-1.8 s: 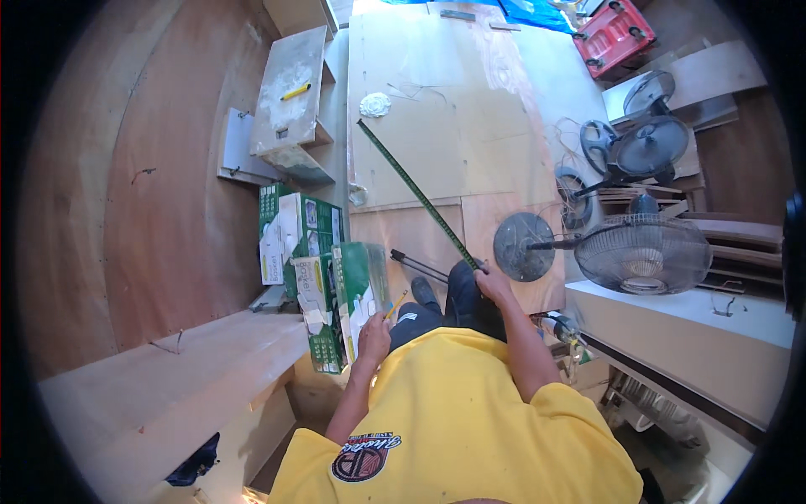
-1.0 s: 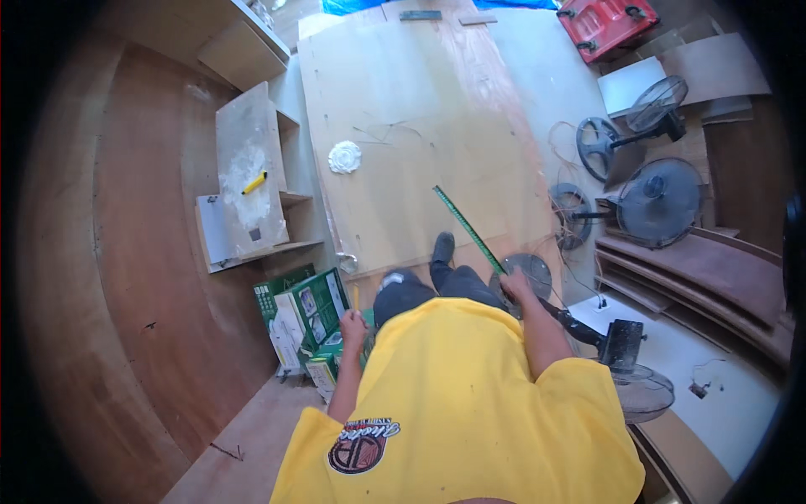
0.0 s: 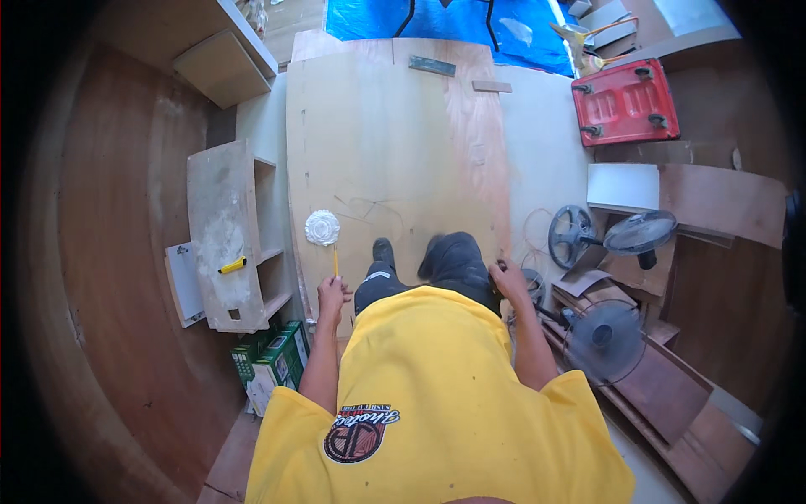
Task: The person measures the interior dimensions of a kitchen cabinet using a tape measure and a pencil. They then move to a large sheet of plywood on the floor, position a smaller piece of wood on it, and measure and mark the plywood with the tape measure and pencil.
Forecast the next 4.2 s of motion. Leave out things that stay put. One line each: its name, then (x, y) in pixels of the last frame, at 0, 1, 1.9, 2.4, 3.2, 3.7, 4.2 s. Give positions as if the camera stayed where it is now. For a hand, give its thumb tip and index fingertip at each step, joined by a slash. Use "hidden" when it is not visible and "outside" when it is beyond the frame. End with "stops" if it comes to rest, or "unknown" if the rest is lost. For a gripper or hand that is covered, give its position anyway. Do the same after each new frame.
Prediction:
black tape measure with green blade: (501, 266) (511, 130) (528, 165) (523, 132) (522, 288) (462, 396) (388, 461)
yellow pencil: (336, 266) (469, 195) (511, 175) (508, 137) (500, 295) (471, 408) (404, 462)
left hand: (339, 276)/(344, 278) (478, 201)/(483, 197) (526, 178)/(524, 177) (549, 163)/(546, 167) (524, 355)/(520, 347) (464, 411)/(463, 404) (394, 460)/(398, 458)
right hand: (493, 267)/(500, 262) (500, 132)/(495, 132) (517, 178)/(520, 178) (504, 134)/(510, 141) (523, 304)/(513, 302) (466, 399)/(455, 397) (396, 468)/(388, 463)

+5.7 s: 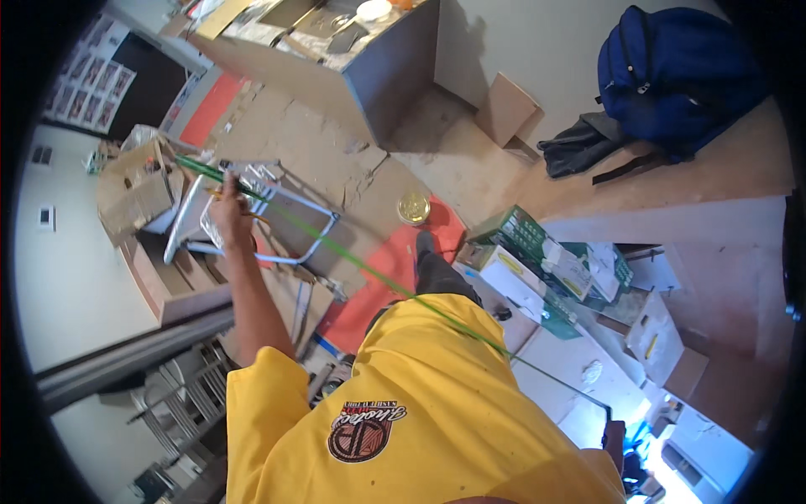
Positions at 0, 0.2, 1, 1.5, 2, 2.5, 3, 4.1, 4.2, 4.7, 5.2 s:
black tape measure with green blade: (609, 435) (552, 375) (435, 239) (436, 192) (428, 185) (427, 181) (427, 183) (407, 213) (409, 213) (418, 206) (419, 205)
yellow pencil: (227, 200) (283, 137) (373, 116) (346, 96) (334, 92) (341, 87) (339, 85) (301, 78) (305, 79) (318, 86) (320, 85)
left hand: (228, 174)/(232, 177) (299, 121)/(304, 127) (381, 111)/(379, 120) (355, 94)/(354, 100) (345, 93)/(340, 98) (351, 84)/(345, 91) (350, 84)/(341, 90) (317, 66)/(309, 66) (321, 67)/(313, 67) (333, 74)/(324, 76) (334, 73)/(326, 75)
right hand: (606, 426)/(606, 430) (548, 392)/(549, 401) (425, 277)/(429, 289) (426, 220)/(435, 224) (416, 208)/(422, 211) (413, 198)/(419, 203) stops

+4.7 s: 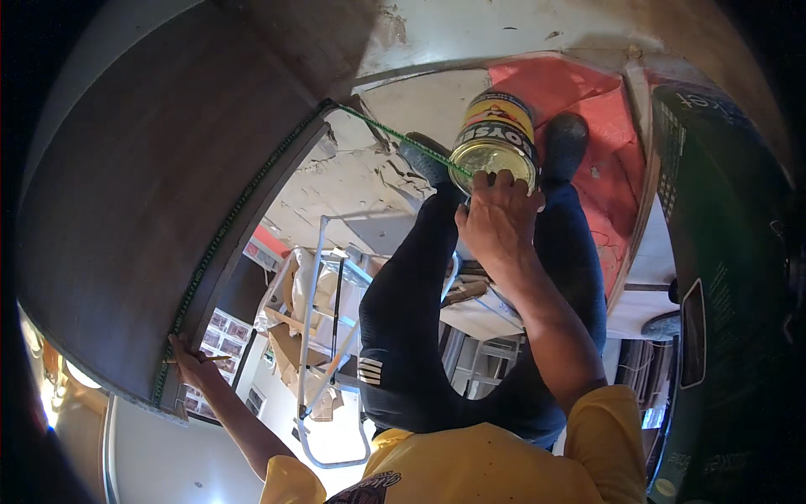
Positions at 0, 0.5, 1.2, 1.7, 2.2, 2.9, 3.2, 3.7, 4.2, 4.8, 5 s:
black tape measure with green blade: (490, 184) (489, 181) (594, 463) outside outside hidden hidden hidden hidden hidden hidden
yellow pencil: (196, 360) (195, 359) (206, 431) outside outside hidden hidden hidden hidden outside outside
left hand: (172, 333)/(178, 336) (169, 333)/(177, 336) (198, 420)/(217, 413) outside outside unknown
right hand: (471, 204)/(488, 188) (468, 205)/(487, 183) (582, 435)/(601, 413) (520, 497)/(548, 490) outside/(587, 501) unknown

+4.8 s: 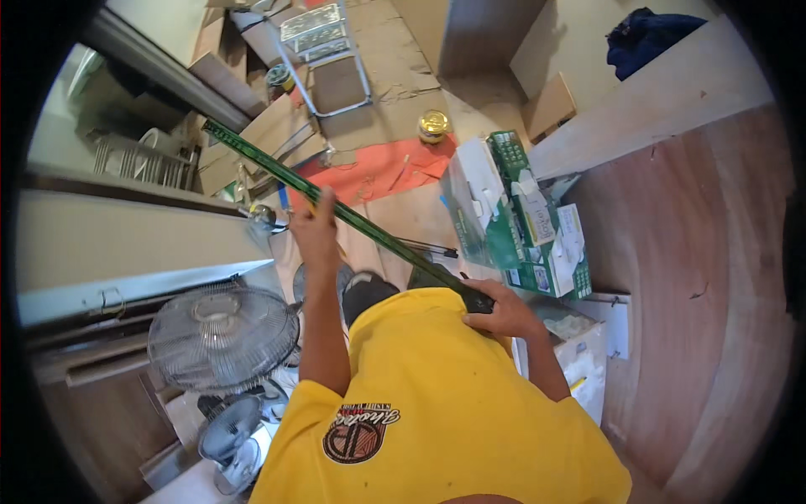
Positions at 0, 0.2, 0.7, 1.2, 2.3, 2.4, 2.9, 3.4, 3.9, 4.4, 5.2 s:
black tape measure with green blade: (479, 301) (550, 294) (519, 152) (513, 90) (467, 112) (468, 109) (471, 107) (469, 108) (469, 110) (463, 117) (463, 119)
yellow pencil: (312, 209) (286, 124) outside outside (453, 29) (451, 24) (452, 12) (457, 11) stops
left hand: (330, 191)/(331, 209) (296, 104)/(297, 113) outside outside (460, 31)/(450, 33) (458, 27)/(449, 28) (458, 17)/(452, 19) stops
right hand: (472, 317)/(468, 287) (537, 321)/(544, 299) (513, 314)/(524, 308) (479, 311)/(483, 316) (452, 123)/(455, 134) (453, 121)/(457, 130) (456, 115)/(457, 121) (453, 113)/(456, 121) (455, 113)/(458, 120) (452, 116)/(458, 123) (452, 119)/(458, 126)

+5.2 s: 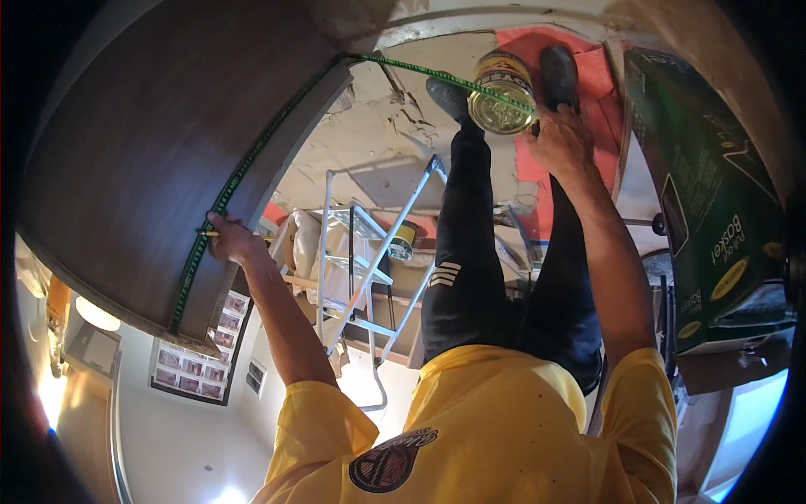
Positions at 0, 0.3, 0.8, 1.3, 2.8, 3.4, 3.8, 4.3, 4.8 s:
black tape measure with green blade: (540, 125) (539, 125) (540, 120) (566, 150) (645, 441) (712, 432) (726, 434) (726, 423) (731, 416)
yellow pencil: (212, 233) (213, 233) (212, 232) (224, 230) (702, 485) hidden hidden hidden hidden
left hand: (211, 214)/(227, 217) (210, 214)/(227, 215) (211, 213)/(230, 214) (225, 208)/(242, 213) (710, 471)/(702, 476) unknown
right hand: (527, 135)/(539, 109) (528, 133)/(540, 112) (528, 131)/(538, 106) (554, 160)/(566, 141) (637, 434)/(655, 421) (710, 426)/(717, 413) (726, 429)/(731, 418) (726, 416)/(730, 408) (732, 408)/(734, 401)

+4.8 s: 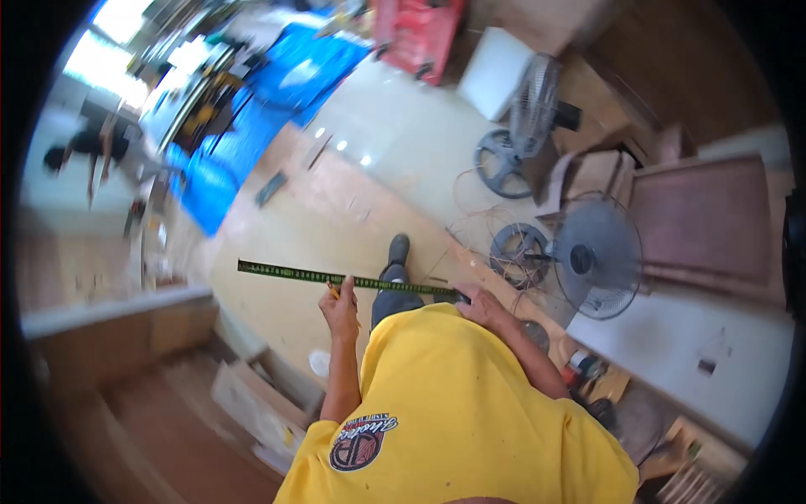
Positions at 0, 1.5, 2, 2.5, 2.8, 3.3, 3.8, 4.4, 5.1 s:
black tape measure with green blade: (461, 297) (462, 410) (453, 390) (368, 289) (330, 197) (362, 147) (367, 139) (401, 154) (393, 180)
yellow pencil: (335, 292) (527, 267) (563, 304) (501, 313) (461, 259) (448, 242) (450, 191) (354, 206) (351, 184)
left hand: (349, 275)/(349, 295) (559, 296)/(545, 293) (570, 337)/(563, 328) (487, 333)/(489, 329) (446, 270)/(453, 259) (438, 242)/(442, 233) (444, 190)/(450, 188) (357, 201)/(353, 211) (421, 240)/(435, 251)
right hand: (460, 305)/(454, 284) (447, 400)/(460, 393) (436, 371)/(448, 373) (369, 283)/(373, 295) (333, 195)/(334, 201) (364, 148)/(356, 153) (369, 139)/(354, 142) (402, 153)/(397, 158) (397, 180)/(390, 184)

